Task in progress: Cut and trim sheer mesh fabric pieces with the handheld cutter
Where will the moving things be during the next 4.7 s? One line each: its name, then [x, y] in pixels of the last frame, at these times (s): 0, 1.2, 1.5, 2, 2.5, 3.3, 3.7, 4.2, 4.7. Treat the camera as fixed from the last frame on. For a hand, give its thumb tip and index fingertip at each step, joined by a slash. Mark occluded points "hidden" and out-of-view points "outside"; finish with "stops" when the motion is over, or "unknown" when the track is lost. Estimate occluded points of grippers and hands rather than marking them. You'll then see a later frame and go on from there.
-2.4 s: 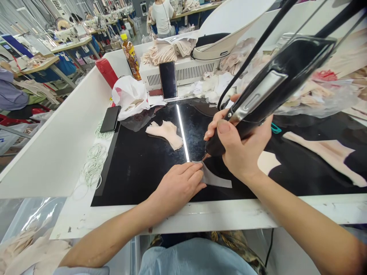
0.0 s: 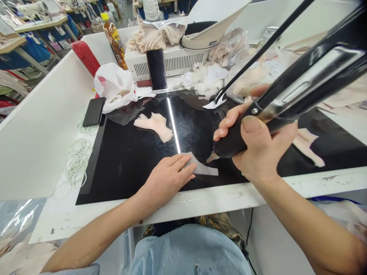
black handheld electric cutter: [298, 88] [342, 116] [342, 116] [293, 87] [219, 102] [207, 112] [207, 116] [203, 118] [200, 120]
sheer mesh fabric piece: [196, 165] [196, 165] [196, 166] [191, 167] [184, 169] [180, 173] [179, 175] stops
left hand: [194, 176]/[195, 166] [193, 176]/[195, 167] [193, 176]/[195, 166] [180, 160]/[184, 155] [168, 180]/[167, 170] [168, 179]/[167, 179] [166, 182]/[169, 177] [161, 189]/[167, 181] [161, 189]/[167, 180]
right hand: [236, 121]/[255, 98] [272, 144]/[295, 110] [264, 144]/[283, 113] [216, 140]/[251, 107] [174, 138]/[196, 112] [162, 147]/[183, 119] [161, 154]/[181, 126] stops

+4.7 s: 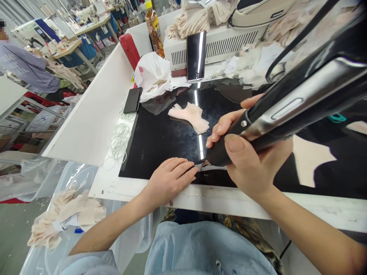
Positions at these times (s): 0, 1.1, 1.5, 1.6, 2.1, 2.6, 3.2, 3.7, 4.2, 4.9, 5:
black handheld electric cutter: [292, 95] [294, 94] [292, 93] [291, 94] [292, 95] [289, 97] [335, 83] outside [366, 51] [347, 66] [345, 75]
sheer mesh fabric piece: [211, 167] [211, 167] [211, 167] [211, 167] [210, 167] [209, 168] [220, 164] [226, 160] [228, 161] [224, 162] [225, 163]
left hand: [192, 178]/[199, 170] [196, 182]/[199, 171] [197, 182]/[200, 171] [197, 182]/[200, 172] [195, 179]/[199, 168] [195, 178]/[198, 164] [193, 169]/[198, 161] [212, 166]/[226, 149] [211, 181]/[226, 150] [214, 184]/[227, 150] [213, 185]/[229, 147]
right hand: [221, 136]/[247, 106] [221, 135]/[244, 105] [219, 133]/[241, 107] [218, 132]/[239, 108] [221, 137]/[243, 106] [219, 137]/[240, 111] [249, 121]/[275, 88] [285, 104]/[323, 74] [261, 106]/[292, 78] [254, 115]/[281, 86] [253, 121]/[278, 89]

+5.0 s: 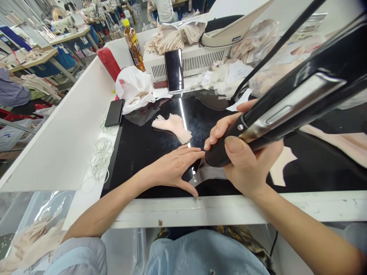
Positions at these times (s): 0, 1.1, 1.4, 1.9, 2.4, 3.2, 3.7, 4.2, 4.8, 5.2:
black handheld electric cutter: [284, 103] [277, 123] [343, 103] outside [343, 91] [318, 92] [323, 94] [306, 101] [308, 113] [323, 115]
sheer mesh fabric piece: [209, 173] [192, 178] [210, 168] [200, 168] [204, 169] [201, 173] [199, 173] [196, 172] stops
left hand: [200, 196]/[211, 156] [200, 192]/[210, 162] [199, 192]/[198, 176] [181, 168]/[181, 171] [208, 181]/[206, 166] [212, 198]/[214, 163] [208, 194]/[211, 162] [204, 192]/[205, 163] [201, 192]/[205, 162] [202, 193]/[207, 163]
right hand: [222, 140]/[240, 110] [214, 163]/[223, 129] [260, 135]/[279, 101] [271, 131]/[302, 105] [249, 132]/[274, 106] [233, 135]/[257, 110] [236, 134]/[257, 114] [229, 140]/[247, 112] [224, 152]/[242, 124] [236, 160]/[246, 127]

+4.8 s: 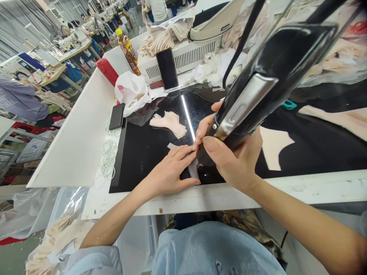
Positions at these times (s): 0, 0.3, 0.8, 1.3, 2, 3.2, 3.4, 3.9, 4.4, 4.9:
black handheld electric cutter: [261, 95] [268, 96] [268, 105] [272, 105] [276, 92] [260, 88] [266, 79] [266, 91] [260, 104] [259, 118]
sheer mesh fabric piece: [192, 165] [192, 165] [193, 165] [193, 162] [197, 165] [197, 160] [199, 155] [199, 155] [197, 158] [196, 160]
left hand: [199, 182]/[200, 153] [199, 183]/[203, 155] [198, 181]/[204, 154] [195, 178]/[198, 155] [191, 167]/[199, 165] [194, 170]/[201, 160] [198, 177]/[206, 162] [199, 179]/[206, 163] [199, 180]/[207, 163] [199, 184]/[207, 164]
right hand: [197, 139]/[215, 113] [205, 144]/[217, 115] [208, 154]/[220, 121] [208, 153]/[223, 123] [224, 117]/[244, 90] [204, 128]/[223, 104] [209, 122]/[231, 96] [205, 132]/[225, 107] [202, 146]/[219, 118] [201, 160]/[213, 125]

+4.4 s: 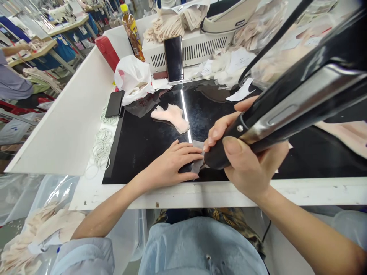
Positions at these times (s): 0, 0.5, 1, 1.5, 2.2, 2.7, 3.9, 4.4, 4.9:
black handheld electric cutter: [290, 99] [292, 114] [342, 62] [340, 67] [329, 72] [356, 64] outside [344, 58] [344, 58]
sheer mesh fabric piece: [197, 155] [196, 157] [203, 155] [203, 153] [204, 153] [205, 153] [199, 157] [198, 162] [176, 149]
left hand: [198, 176]/[207, 161] [198, 180]/[207, 161] [202, 170]/[210, 157] [201, 171]/[210, 161] [201, 170]/[211, 162] [200, 170]/[208, 162] [191, 149]/[194, 144] [192, 149]/[191, 152] [176, 141]/[173, 136]
right hand: [223, 139]/[240, 111] [221, 154]/[237, 118] [253, 106]/[283, 80] [239, 115]/[269, 91] [238, 115]/[267, 93] [252, 109]/[286, 83] [269, 96]/[307, 62] [214, 145]/[207, 134] [185, 139]/[183, 143]

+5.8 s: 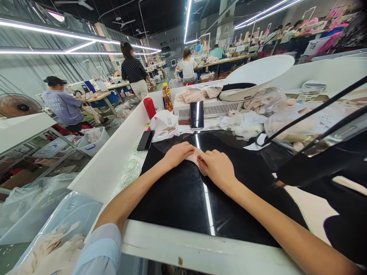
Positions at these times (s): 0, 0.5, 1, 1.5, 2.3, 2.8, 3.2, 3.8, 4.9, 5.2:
sheer mesh fabric piece: [313, 210] [313, 210] [313, 210] [313, 210] [313, 210] [313, 210] [313, 210] [313, 210] outside [352, 225]
left hand: [193, 152]/[194, 153] [193, 154]/[193, 155] [190, 154]/[190, 155] [251, 208]/[246, 204] [287, 225]/[288, 212] [303, 235]/[297, 215] [306, 236]/[299, 216] [304, 235]/[299, 215] [306, 242]/[303, 222] [285, 195]/[290, 203]
right hand: [200, 158]/[201, 162] [200, 158]/[199, 158] [225, 194]/[219, 194] [326, 236]/[308, 215] [292, 214]/[290, 204] [296, 215]/[293, 205] [303, 221]/[299, 208] [320, 215]/[314, 201] outside outside/[358, 217]

